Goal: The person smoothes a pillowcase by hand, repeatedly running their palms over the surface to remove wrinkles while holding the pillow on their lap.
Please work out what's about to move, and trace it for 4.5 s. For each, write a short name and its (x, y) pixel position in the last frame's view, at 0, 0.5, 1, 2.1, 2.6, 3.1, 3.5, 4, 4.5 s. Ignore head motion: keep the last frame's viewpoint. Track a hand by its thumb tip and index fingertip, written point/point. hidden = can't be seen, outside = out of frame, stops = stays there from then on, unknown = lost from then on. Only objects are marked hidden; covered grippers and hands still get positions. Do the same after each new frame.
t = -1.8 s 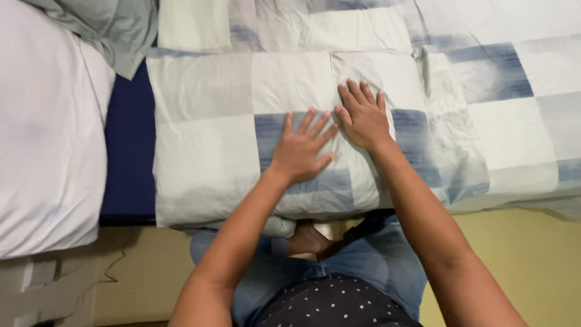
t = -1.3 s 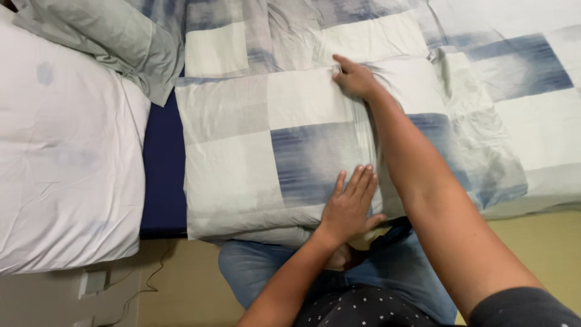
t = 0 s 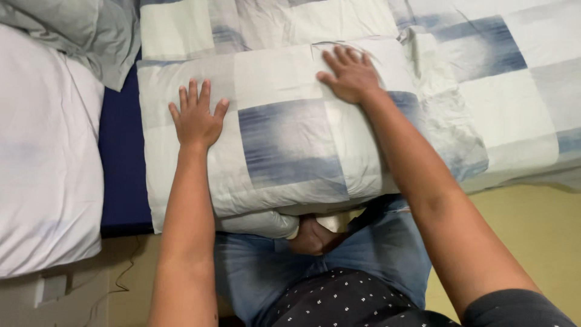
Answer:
left hand: (225, 105)/(207, 87) (226, 105)/(204, 86) (225, 106)/(204, 87) (319, 149)/(311, 116) (253, 135)/(228, 109) (305, 103)/(289, 80) (247, 67)/(230, 62) (244, 99)/(228, 80) (306, 150)/(296, 124)
right hand: (317, 76)/(323, 54) (320, 60)/(330, 46) (371, 19)/outside (343, 77)/(356, 58) (342, 80)/(354, 61) (346, 81)/(357, 63) (344, 80)/(354, 62) (325, 89)/(328, 68) (301, 148)/(301, 116)

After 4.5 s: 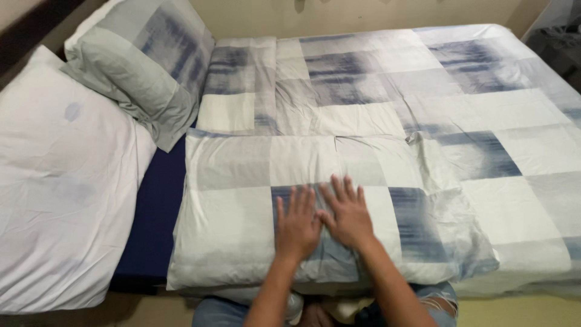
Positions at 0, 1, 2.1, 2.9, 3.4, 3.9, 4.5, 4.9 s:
blue, grey and white checked pillow: (309, 207) (309, 207) (309, 207) (304, 181) (309, 181) (310, 188) stops
left hand: (323, 220)/(316, 197) (322, 273)/(314, 246) (187, 284)/(214, 293) (197, 224)/(180, 213) (155, 111)/(172, 112) (281, 184)/(271, 166) (309, 154)/(303, 142) (282, 144)/(275, 135)
right hand: (318, 218)/(321, 190) (320, 276)/(319, 244) (459, 277)/(431, 279) (470, 209)/(460, 193) (500, 117)/(494, 116) (337, 184)/(340, 164) (305, 150)/(306, 141) (323, 141)/(324, 137)

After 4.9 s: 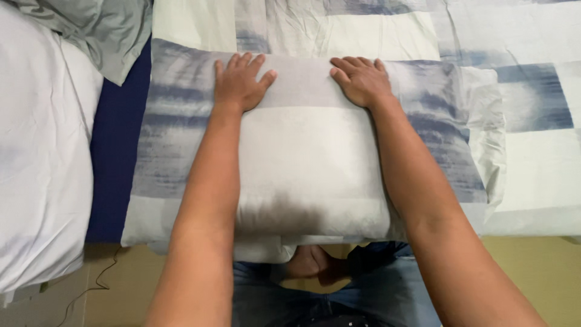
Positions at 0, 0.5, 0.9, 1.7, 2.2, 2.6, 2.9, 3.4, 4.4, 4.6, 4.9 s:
left hand: (275, 78)/(264, 61) (254, 69)/(245, 59) (250, 70)/(242, 61) (250, 67)/(243, 59) (250, 64)/(244, 57) (249, 63)/(243, 56) (249, 63)/(243, 56) (250, 62)/(244, 56) (312, 113)/(315, 89) (312, 121)/(307, 97) (269, 122)/(258, 98)
right hand: (333, 74)/(332, 65) (355, 65)/(350, 66) (355, 66)/(351, 65) (358, 67)/(353, 63) (358, 65)/(356, 60) (357, 64)/(355, 59) (358, 63)/(356, 59) (359, 63)/(356, 60) (309, 121)/(309, 95) (311, 123)/(308, 98) (328, 122)/(332, 96)

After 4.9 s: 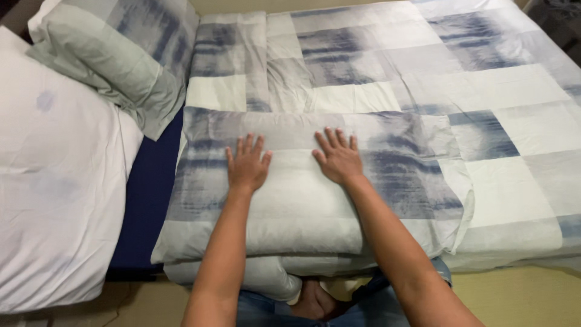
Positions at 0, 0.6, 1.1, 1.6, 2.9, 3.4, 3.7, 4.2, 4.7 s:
left hand: (272, 157)/(263, 141) (341, 196)/(329, 170) (262, 173)/(242, 159) (352, 209)/(335, 180) (316, 137)/(304, 121) (270, 140)/(256, 128) (235, 168)/(217, 155) (247, 207)/(234, 187) (170, 243)/(160, 239)
right hand: (315, 155)/(318, 137) (329, 154)/(334, 136) (327, 156)/(333, 138) (329, 156)/(334, 136) (327, 155)/(332, 136) (338, 152)/(343, 134) (374, 158)/(389, 141) (343, 213)/(347, 186) (431, 231)/(444, 217)

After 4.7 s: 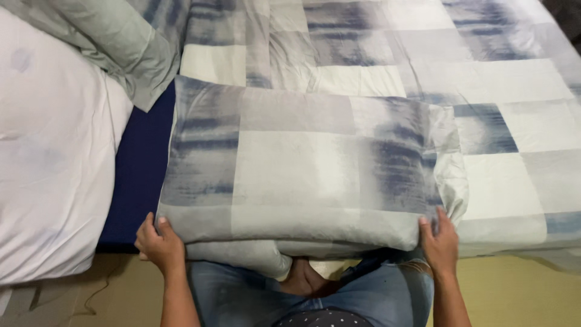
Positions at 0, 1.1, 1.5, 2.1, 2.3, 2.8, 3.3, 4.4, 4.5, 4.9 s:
blue, grey and white checked pillow: (301, 165) (303, 175) (304, 184) (316, 200) stops
left hand: (163, 224)/(152, 218) (226, 237)/(225, 246) (220, 275)/(216, 254) (272, 245)/(277, 234) (284, 174)/(269, 146) (231, 185)/(208, 172) (306, 153)/(301, 134) (247, 131)/(237, 126) stops
right hand: (426, 225)/(440, 212) (412, 223)/(414, 221) (425, 263)/(423, 240) (409, 265)/(387, 252) (344, 178)/(355, 150) (363, 193)/(380, 168) (308, 154)/(311, 134) (367, 136)/(372, 129) stops

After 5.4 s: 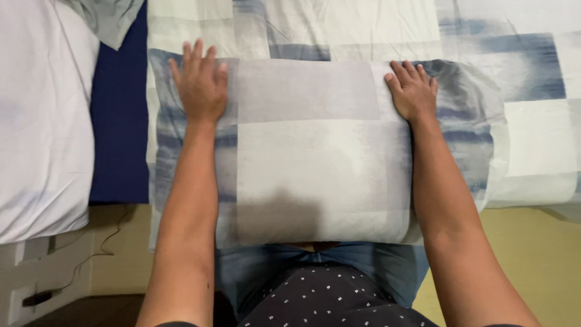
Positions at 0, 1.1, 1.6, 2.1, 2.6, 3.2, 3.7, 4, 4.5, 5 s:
left hand: (229, 68)/(222, 51) (261, 122)/(246, 93) (259, 121)/(245, 93) (144, 140)/(152, 159) (138, 141)/(142, 154) (150, 90)/(157, 114) (149, 65)/(155, 95) (152, 64)/(164, 94) (287, 111)/(272, 80) (299, 124)/(285, 96)
right hand: (391, 79)/(394, 67) (397, 77)/(399, 64) (397, 76)/(399, 64) (395, 77)/(397, 65) (397, 77)/(398, 65) (396, 78)/(398, 66) (395, 79)/(397, 67) (394, 80)/(396, 68) (396, 79)/(397, 67) (311, 150)/(312, 112)

